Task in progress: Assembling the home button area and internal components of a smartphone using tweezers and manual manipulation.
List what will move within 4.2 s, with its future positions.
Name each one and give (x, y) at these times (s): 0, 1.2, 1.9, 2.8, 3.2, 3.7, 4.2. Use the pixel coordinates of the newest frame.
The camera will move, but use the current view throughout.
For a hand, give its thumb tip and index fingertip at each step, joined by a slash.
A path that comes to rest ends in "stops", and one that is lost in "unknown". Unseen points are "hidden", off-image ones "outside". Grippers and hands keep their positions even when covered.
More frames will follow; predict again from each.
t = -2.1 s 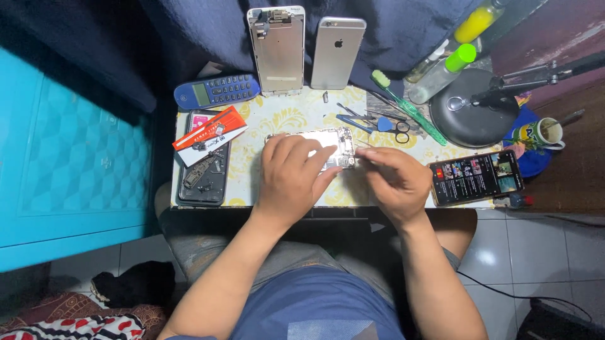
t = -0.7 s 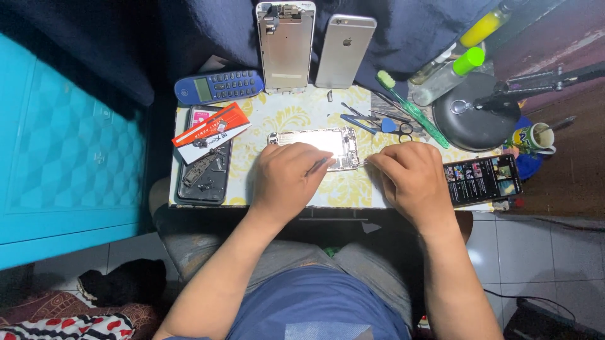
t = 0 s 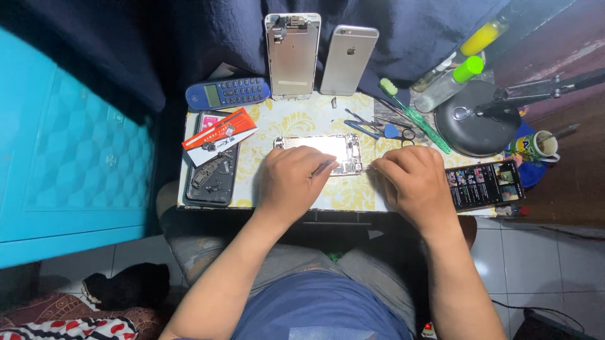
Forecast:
pink-handled tweezers: (375, 167) (289, 160) (406, 152) hidden hidden hidden hidden
black precision screwdriver: (320, 170) (217, 228) (363, 184) (374, 139) (368, 142) (361, 145) (361, 146)
left hand: (333, 162)/(334, 159) (229, 216)/(226, 221) (358, 189)/(349, 186) (335, 168)/(327, 143) stops
right hand: (384, 164)/(375, 166) (298, 162)/(285, 153) (357, 190)/(355, 173) (369, 146)/(385, 136) (364, 148)/(378, 139) (363, 148)/(366, 148) (365, 148)/(366, 146)

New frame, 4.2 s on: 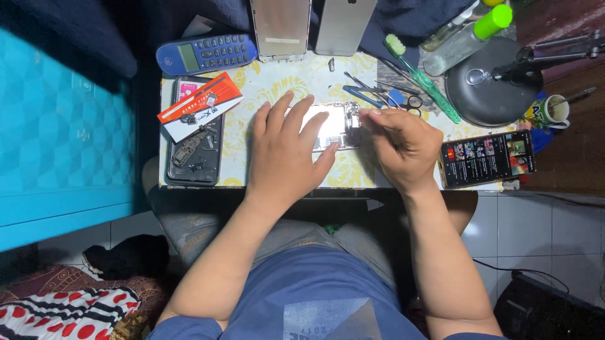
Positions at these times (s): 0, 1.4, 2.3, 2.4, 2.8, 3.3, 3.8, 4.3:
black precision screwdriver: (364, 116) (366, 115) (364, 110) (363, 107) (366, 111) (376, 112) (374, 113) (366, 112)
left hand: (333, 143)/(324, 117) (338, 144)/(345, 137) stops
right hand: (368, 118)/(369, 117) (366, 117)/(369, 109) (365, 118)/(367, 113) (374, 115)/(375, 107) (371, 116)/(376, 108) (376, 107)/(386, 97) (372, 109)/(383, 101) (370, 117)/(370, 108)

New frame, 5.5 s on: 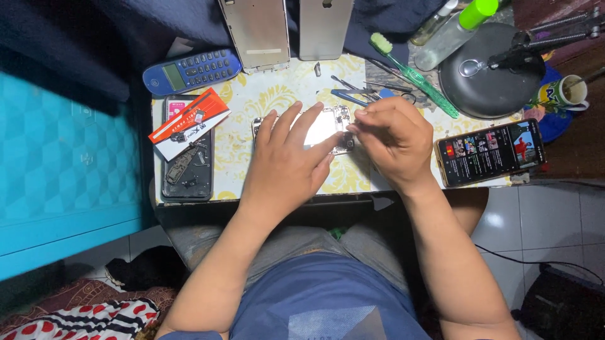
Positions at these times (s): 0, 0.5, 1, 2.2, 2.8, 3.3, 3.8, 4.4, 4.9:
pink-handled tweezers: hidden hidden (396, 90) (366, 129) (358, 135) (357, 138) (356, 139) (353, 134) (346, 137)
black precision screwdriver: (354, 124) (379, 104) (381, 119) stops
left hand: (327, 156)/(340, 136) (329, 154)/(331, 140) (327, 154)/(326, 142) stops
right hand: (354, 124)/(359, 116) (390, 110)/(400, 94) (388, 106)/(388, 96) (368, 137)/(378, 138) (363, 139)/(374, 141) (363, 142)/(373, 144) (361, 141)/(370, 147) (363, 135)/(366, 142) (358, 141)/(364, 143)

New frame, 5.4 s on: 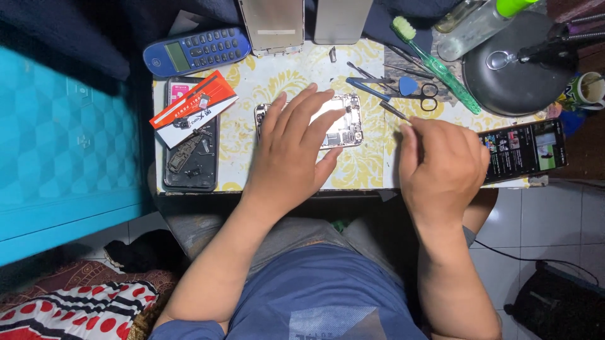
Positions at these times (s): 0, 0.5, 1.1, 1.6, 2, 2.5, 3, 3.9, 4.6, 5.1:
opened smartphone chassis: (308, 123) (309, 124) (311, 126) (311, 126) (311, 126) (302, 125) (314, 118) stops
black precision screwdriver: (399, 114) (398, 114) (404, 125) (405, 141) (390, 149) (364, 115) (344, 120) (326, 134) stops
left hand: (338, 143)/(340, 113) (302, 156)/(287, 109) (280, 138)/(315, 123) (370, 173)/(368, 165) (338, 172)/(345, 176) (292, 152)/(290, 116) (304, 147)/(304, 128) (304, 148)/(310, 141) stops
right hand: (407, 125)/(410, 125) (394, 121)/(407, 116) (396, 136)/(446, 81) (391, 151)/(427, 114) (375, 161)/(421, 132) (357, 129)/(378, 100) (338, 129)/(352, 103) (327, 141)/(326, 127) (335, 128)/(336, 127) (334, 132)/(332, 126)

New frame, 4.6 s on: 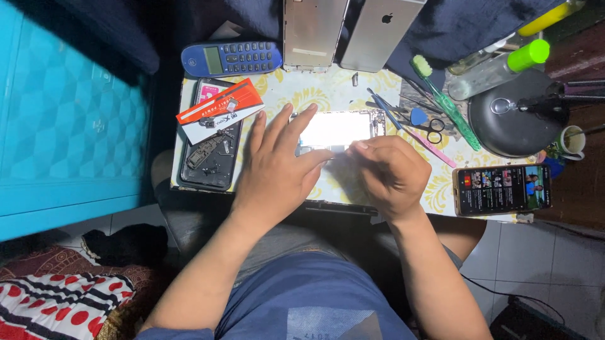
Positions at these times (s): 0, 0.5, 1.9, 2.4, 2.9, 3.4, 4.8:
black precision screwdriver: (351, 150) (349, 153) (352, 153) (357, 145) (356, 149) (361, 143) hidden
left hand: (321, 161)/(327, 157) (320, 162)/(325, 158) (331, 170)/(329, 138) (336, 170)/(330, 145) (335, 166)/(334, 140) (339, 165)/(333, 147) (326, 171)/(322, 146)
right hand: (354, 150)/(356, 149) (353, 153)/(353, 148) (355, 156)/(352, 149) (360, 150)/(354, 137) (358, 152)/(357, 141) (361, 146)/(363, 132) (426, 146)/(432, 147)

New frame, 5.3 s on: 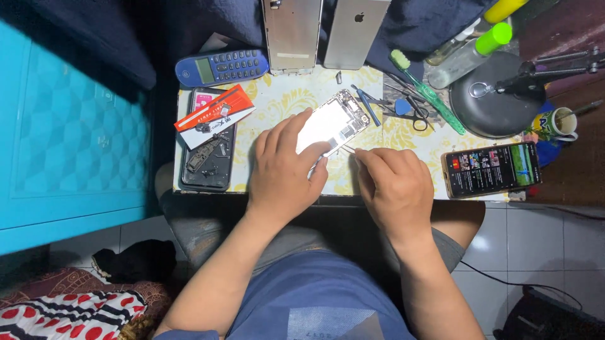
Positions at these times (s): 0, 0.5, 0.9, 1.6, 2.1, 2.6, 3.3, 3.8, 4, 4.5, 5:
pink-handled tweezers: (359, 154) (354, 158) (352, 156) (355, 157) (355, 146) (256, 159) (243, 166) (243, 166) (243, 168) (332, 134) (412, 137)
left hand: (321, 158)/(325, 151) (320, 157)/(329, 155) (321, 157)/(330, 155) (321, 158)/(329, 156) (310, 177)/(321, 175) (310, 208)/(309, 191) (322, 209)/(315, 190) (312, 210)/(311, 187) (305, 211)/(308, 186) (307, 208)/(315, 185) (328, 163)/(304, 107)
right hand: (363, 157)/(358, 155) (363, 156)/(356, 157) (362, 158)/(354, 157) (363, 156)/(355, 156) (354, 147)/(355, 141) (258, 161)/(253, 155) (245, 171)/(241, 164) (243, 173)/(241, 166) (242, 175)/(242, 166) (329, 141)/(325, 130) (426, 123)/(426, 115)

